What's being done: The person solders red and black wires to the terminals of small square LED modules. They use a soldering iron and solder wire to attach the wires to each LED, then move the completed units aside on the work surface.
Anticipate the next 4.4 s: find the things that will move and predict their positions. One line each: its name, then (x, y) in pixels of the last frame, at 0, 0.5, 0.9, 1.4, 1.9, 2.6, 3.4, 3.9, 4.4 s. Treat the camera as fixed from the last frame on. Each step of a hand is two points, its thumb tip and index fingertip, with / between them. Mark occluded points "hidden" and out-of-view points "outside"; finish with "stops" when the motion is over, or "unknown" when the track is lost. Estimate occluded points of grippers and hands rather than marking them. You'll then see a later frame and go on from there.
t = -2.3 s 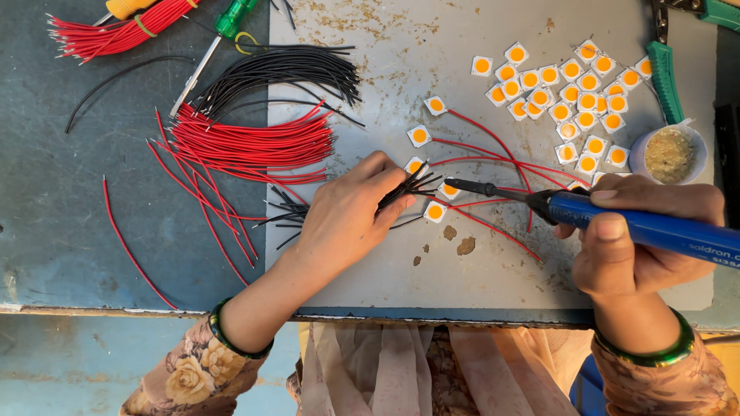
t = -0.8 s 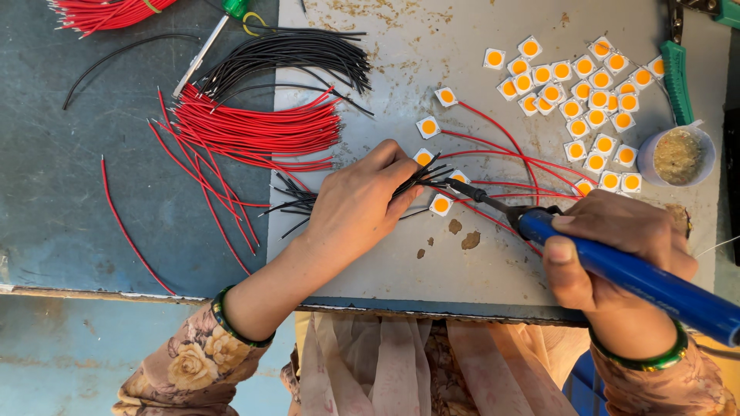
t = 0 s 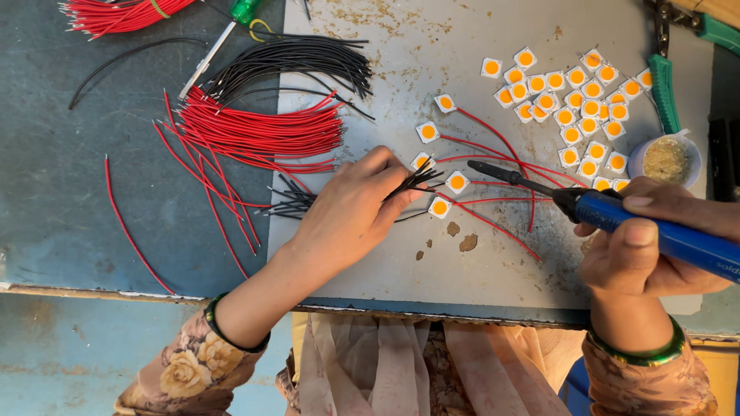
blue soldering iron: (619, 220) (618, 198) (589, 185) (586, 189) (564, 190) (548, 194) (544, 193) (539, 193) (539, 198)
small bunch of black wires: (407, 185) (365, 159) (363, 169) (359, 160) (367, 162) (370, 163) (375, 163) (382, 165) (384, 165)
left hand: (414, 196)/(405, 185) (377, 164)/(373, 149) (379, 180)/(370, 165) (376, 176)/(370, 158) (378, 173)/(377, 155) (382, 171)/(382, 151) (383, 171)/(381, 156) (390, 176)/(383, 156) (395, 176)/(384, 155)
right hand: (641, 227)/(648, 201) (668, 216)/(654, 197) (626, 195)/(626, 169) (619, 195)/(620, 171) (595, 199)/(607, 172) (553, 192)/(581, 161) (545, 195)/(577, 166) (530, 191)/(555, 167) (527, 193)/(563, 165)

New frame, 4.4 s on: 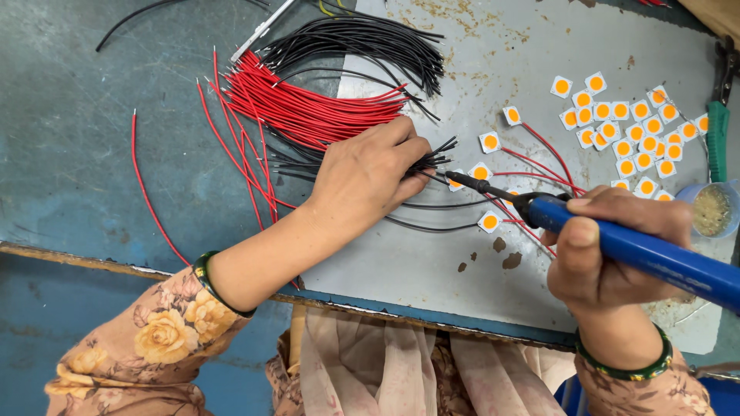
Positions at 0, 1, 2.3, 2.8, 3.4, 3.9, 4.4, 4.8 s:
blue soldering iron: (590, 229) (673, 236) (614, 219) (608, 222) (604, 227) (643, 215) (674, 218) (677, 212)
small bunch of black wires: (419, 165) (437, 203) (436, 168) (439, 169) (443, 167) (443, 166) (434, 164) (431, 118)
square LED module with red lead: (456, 180) (477, 217) stops
left hand: (428, 178)/(421, 155) (433, 214)/(442, 199) (439, 181)/(441, 162) (440, 182)/(444, 160) (445, 181)/(447, 159) (444, 181)/(445, 159) (455, 181)/(444, 165) (442, 129)/(435, 120)
right hand: (584, 223)/(617, 199) (735, 274)/(708, 252) (623, 211)/(631, 197) (609, 220)/(633, 196) (594, 218)/(625, 198) (688, 230)/(677, 212) (736, 253)/(707, 232) (738, 242)/(709, 224)

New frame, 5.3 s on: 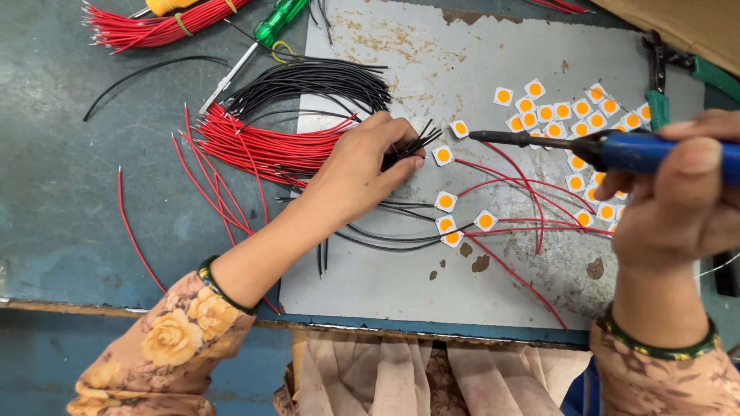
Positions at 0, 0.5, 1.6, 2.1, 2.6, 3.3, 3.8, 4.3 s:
blue soldering iron: (624, 150) (589, 159) (573, 164) (570, 163) (571, 163) (571, 152) (568, 155) (578, 152)
small bunch of black wires: (405, 149) (409, 140) (416, 131) (416, 129) (417, 127) (418, 123) (421, 119) (426, 115)
left hand: (418, 163)/(412, 150) (420, 156)/(418, 134) (421, 153)/(412, 130) (421, 152)/(413, 129) (422, 150)/(412, 128) (422, 142)/(412, 120) (423, 140)/(415, 118) (425, 133)/(418, 114)
right hand: (694, 162)/(664, 161) (603, 147)/(614, 140) (574, 149)/(586, 147) (566, 149)/(580, 149) (566, 150)/(581, 148) (552, 132)/(569, 138) (520, 141)/(540, 145) (552, 135)/(574, 135)

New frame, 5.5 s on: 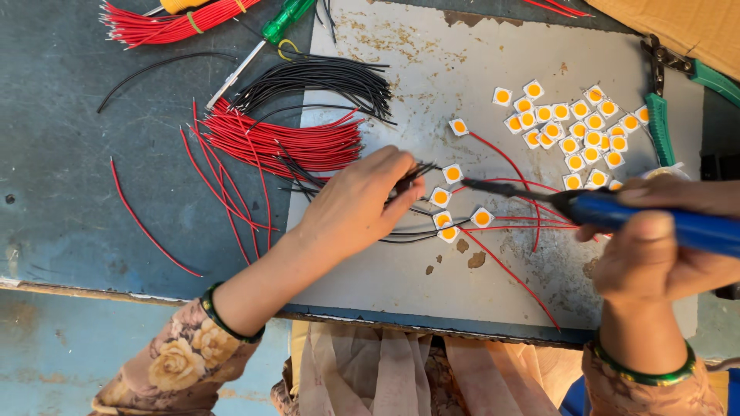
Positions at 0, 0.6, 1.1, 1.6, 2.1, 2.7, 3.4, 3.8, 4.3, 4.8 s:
blue soldering iron: (613, 213) (574, 237) (571, 238) (572, 241) (585, 236) (576, 236) (572, 240) (571, 241) (590, 238) (691, 202)
small bunch of black wires: (405, 181) (415, 196) (416, 199) (421, 206) (420, 203) stops
left hand: (422, 188)/(407, 176) (419, 208)/(407, 196) (421, 211)/(408, 195) (426, 219)/(410, 200) (423, 218)/(409, 197) stops
right hand: (647, 223)/(647, 199) (559, 235)/(571, 209) (548, 234)/(570, 214) (538, 234)/(562, 214) (567, 238)/(587, 210) (557, 235)/(577, 208) (530, 230)/(553, 213) (529, 235)/(554, 215) (590, 247)/(613, 215) outside/(702, 231)

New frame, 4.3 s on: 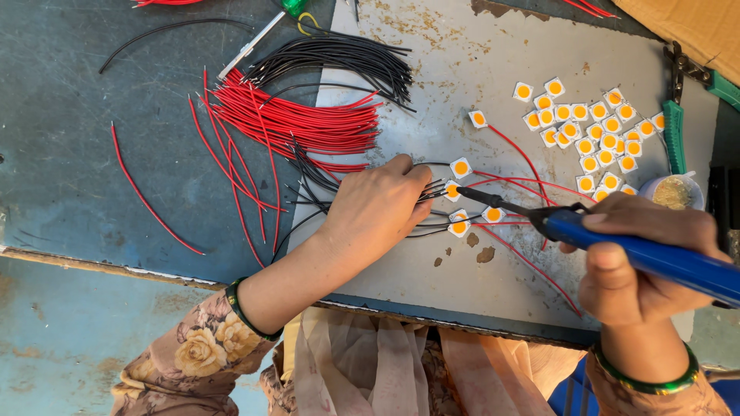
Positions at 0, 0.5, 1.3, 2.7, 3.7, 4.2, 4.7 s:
blue soldering iron: (601, 239) (689, 213) (670, 191) (693, 178) (640, 122) (623, 130) (616, 139)
small bunch of black wires: (423, 193) (421, 193) (399, 97) (416, 127) (423, 105) (429, 113) (431, 116)
left hand: (428, 207)/(416, 187) (432, 208)/(419, 186) (425, 117)/(424, 103) (427, 137)/(427, 126) (442, 118)/(440, 107) stops
right hand: (603, 248)/(625, 218) outside/(696, 242) (738, 220)/(692, 207) outside/(721, 193) (695, 115)/(665, 120) (641, 117)/(623, 121) (604, 121)/(593, 126)

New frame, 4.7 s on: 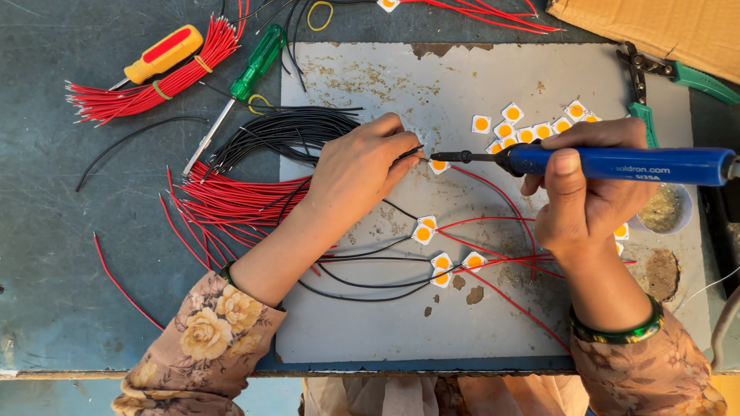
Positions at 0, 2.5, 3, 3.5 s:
blue soldering iron: (584, 162) outside hidden hidden
small bunch of black wires: (404, 156) (266, 73) outside (343, 113)
left hand: (418, 159)/(412, 149) (313, 55)/(314, 54) (16, 48)/outside (367, 139)/(346, 67)
right hand: (565, 151)/(561, 148) outside unknown

